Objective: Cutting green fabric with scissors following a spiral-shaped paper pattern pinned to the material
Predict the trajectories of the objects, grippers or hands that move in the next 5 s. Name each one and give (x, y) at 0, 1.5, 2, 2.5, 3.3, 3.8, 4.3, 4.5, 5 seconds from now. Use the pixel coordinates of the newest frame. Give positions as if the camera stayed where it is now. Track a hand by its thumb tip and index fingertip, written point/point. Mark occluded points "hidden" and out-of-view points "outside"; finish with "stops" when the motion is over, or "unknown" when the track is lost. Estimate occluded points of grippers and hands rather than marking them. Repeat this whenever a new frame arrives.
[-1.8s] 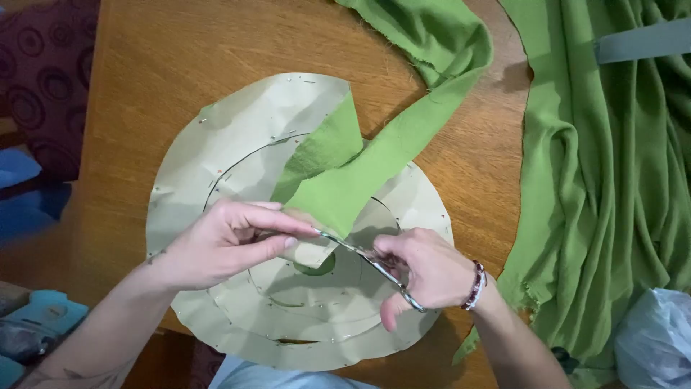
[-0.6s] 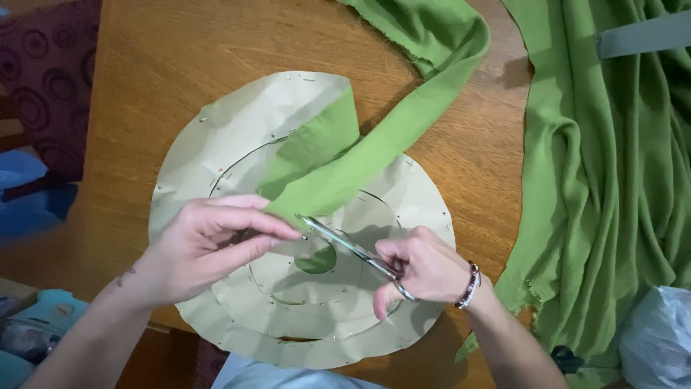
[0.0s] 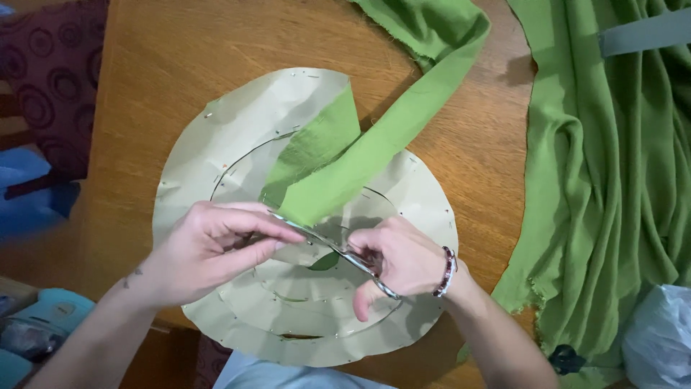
silver metal scissors: (337, 250) (546, 323) (541, 346) (527, 354) (521, 358) (478, 356) outside outside (367, 348)
spiral paper pattern pinned to green fabric: (304, 227) (343, 272) (343, 276) (338, 269) (310, 221) stops
long green fabric offcut strip: (426, 92) outside outside outside hidden hidden hidden hidden hidden
left hand: (280, 245)/(302, 245) outside (374, 157)/(350, 159) (443, 114)/(414, 102) (372, 347)/(364, 317) (351, 338)/(356, 327) (352, 339)/(356, 324) (350, 343)/(355, 320) (363, 344)/(371, 314)
right hand: (355, 320)/(380, 261) (525, 371)/(491, 349) outside/(489, 374) outside/(483, 383) (491, 373)/(469, 354) (446, 381)/(431, 369) outside outside (343, 379)/(341, 378)

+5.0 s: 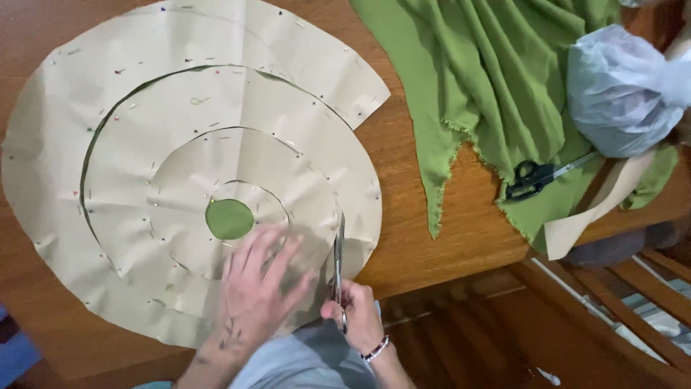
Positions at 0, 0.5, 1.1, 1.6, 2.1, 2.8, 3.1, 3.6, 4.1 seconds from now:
silver metal scissors: (338, 272) (343, 266) (345, 264) (354, 248) (356, 252) (361, 252) (360, 241) (361, 238) (360, 233)
left hand: (311, 269)/(299, 238) (315, 230)/(304, 188) (315, 228)/(303, 186) (314, 230)/(301, 188) (314, 230)/(301, 189) (333, 245)/(331, 207) (333, 241)/(327, 206) (322, 239)/(323, 209) (317, 245)/(319, 218)
right hand: (320, 310)/(333, 311) (341, 304)/(339, 307) (326, 293)/(337, 306) (351, 292)/(358, 290) (345, 294)/(364, 296) (372, 294)/(369, 295) (352, 280)/(377, 278) (355, 278)/(368, 285) (348, 278)/(373, 275)

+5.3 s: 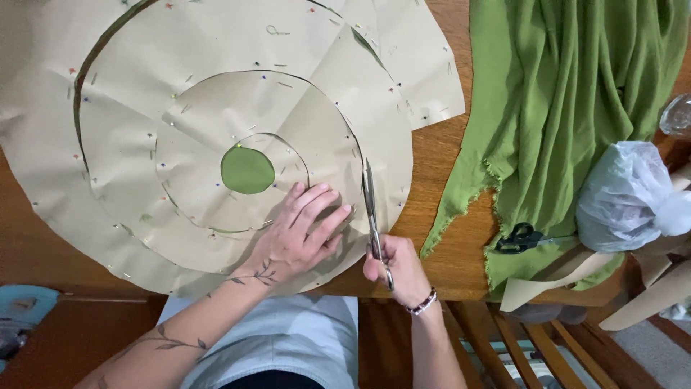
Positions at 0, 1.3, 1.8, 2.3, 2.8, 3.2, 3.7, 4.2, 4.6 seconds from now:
silver metal scissors: (375, 227) (382, 208) (386, 200) (385, 192) (387, 186) (389, 182) (385, 172) (388, 166) (385, 156)
left hand: (342, 237)/(350, 208) (357, 265)/(373, 240) (356, 262)/(372, 238) (355, 269)/(372, 238) (357, 275)/(373, 246) (356, 279)/(375, 244) (360, 274)/(373, 246) (354, 269)/(372, 247) (360, 213)/(356, 215)
right hand: (352, 268)/(370, 266) (360, 247)/(386, 251) (372, 247)/(396, 241) (383, 236)/(400, 237) (378, 229)/(392, 229) (377, 224)/(408, 223) (379, 215)/(406, 212) (386, 210)/(416, 199) (377, 200)/(414, 191)

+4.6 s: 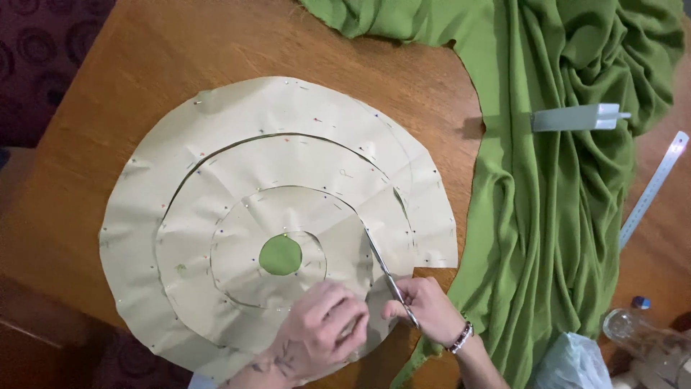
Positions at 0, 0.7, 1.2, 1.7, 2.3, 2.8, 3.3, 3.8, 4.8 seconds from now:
silver metal scissors: (389, 277) (392, 264) (395, 256) (394, 245) (395, 235) (394, 228) (384, 215) (383, 211) (369, 195)
left hand: (365, 318)/(361, 318) (367, 279)/(335, 222) (366, 277)/(334, 224) (365, 274)/(335, 224) (364, 274)/(331, 224) (359, 274)/(329, 225) (360, 274)/(328, 227) (358, 274)/(328, 226) (325, 275)/(281, 227)
right hand: (373, 312)/(405, 314) (380, 302)/(418, 294) (393, 298)/(427, 290) (396, 287)/(433, 270) (406, 278)/(435, 259) (399, 269)/(430, 250) (395, 258)/(428, 228) (395, 251)/(423, 228) (389, 230)/(415, 196)

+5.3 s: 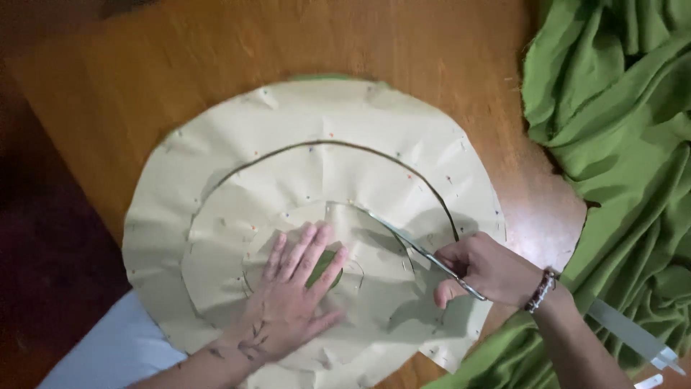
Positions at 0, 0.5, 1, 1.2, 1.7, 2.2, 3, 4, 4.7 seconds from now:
silver metal scissors: (426, 255) (427, 247) (421, 233) (421, 229) (408, 219) (404, 213) (395, 198) (386, 199) (324, 143)
left hand: (350, 315)/(348, 248) (349, 310)/(343, 246) (348, 306)/(342, 246) (348, 306)/(342, 246) (350, 306)/(341, 246) (353, 307)/(340, 246) (352, 302)/(340, 243) (350, 308)/(340, 247) (282, 355)/(263, 310)
right hand: (429, 302)/(469, 282) (432, 292)/(473, 264) (425, 277)/(467, 243) (429, 273)/(466, 245) (418, 265)/(456, 230) (424, 259)/(452, 224) (421, 240)/(449, 182) (426, 218)/(450, 180) (319, 172)/(357, 130)

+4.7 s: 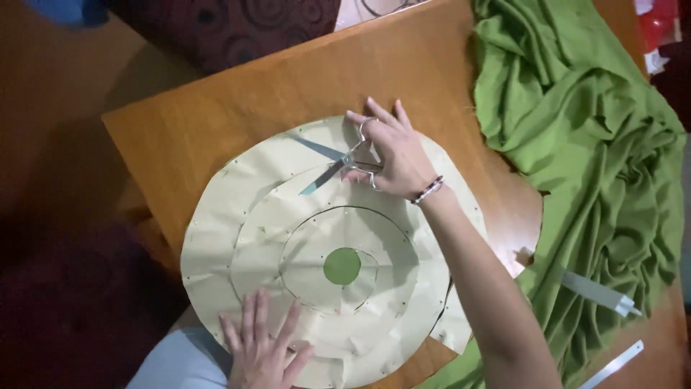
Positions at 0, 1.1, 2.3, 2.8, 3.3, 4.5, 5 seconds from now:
silver metal scissors: (345, 161) (428, 333) (469, 335) (465, 329) (460, 323) (339, 351) outside
spiral paper pattern pinned to green fabric: (335, 257) (366, 243) (326, 219) (340, 225) (364, 263) (360, 249) (370, 240)
left hand: (316, 351)/(299, 306) (353, 186)/(400, 220) outside (167, 382)/(174, 372) (278, 307)/(298, 264) (321, 234)/(373, 203) (311, 301)/(368, 281)
right hand: (343, 182)/(368, 150) (403, 339)/(418, 362) (443, 333)/(457, 349) (439, 330)/(456, 345) (432, 326)/(458, 330) (331, 340)/(350, 363) (286, 378)/(304, 383)

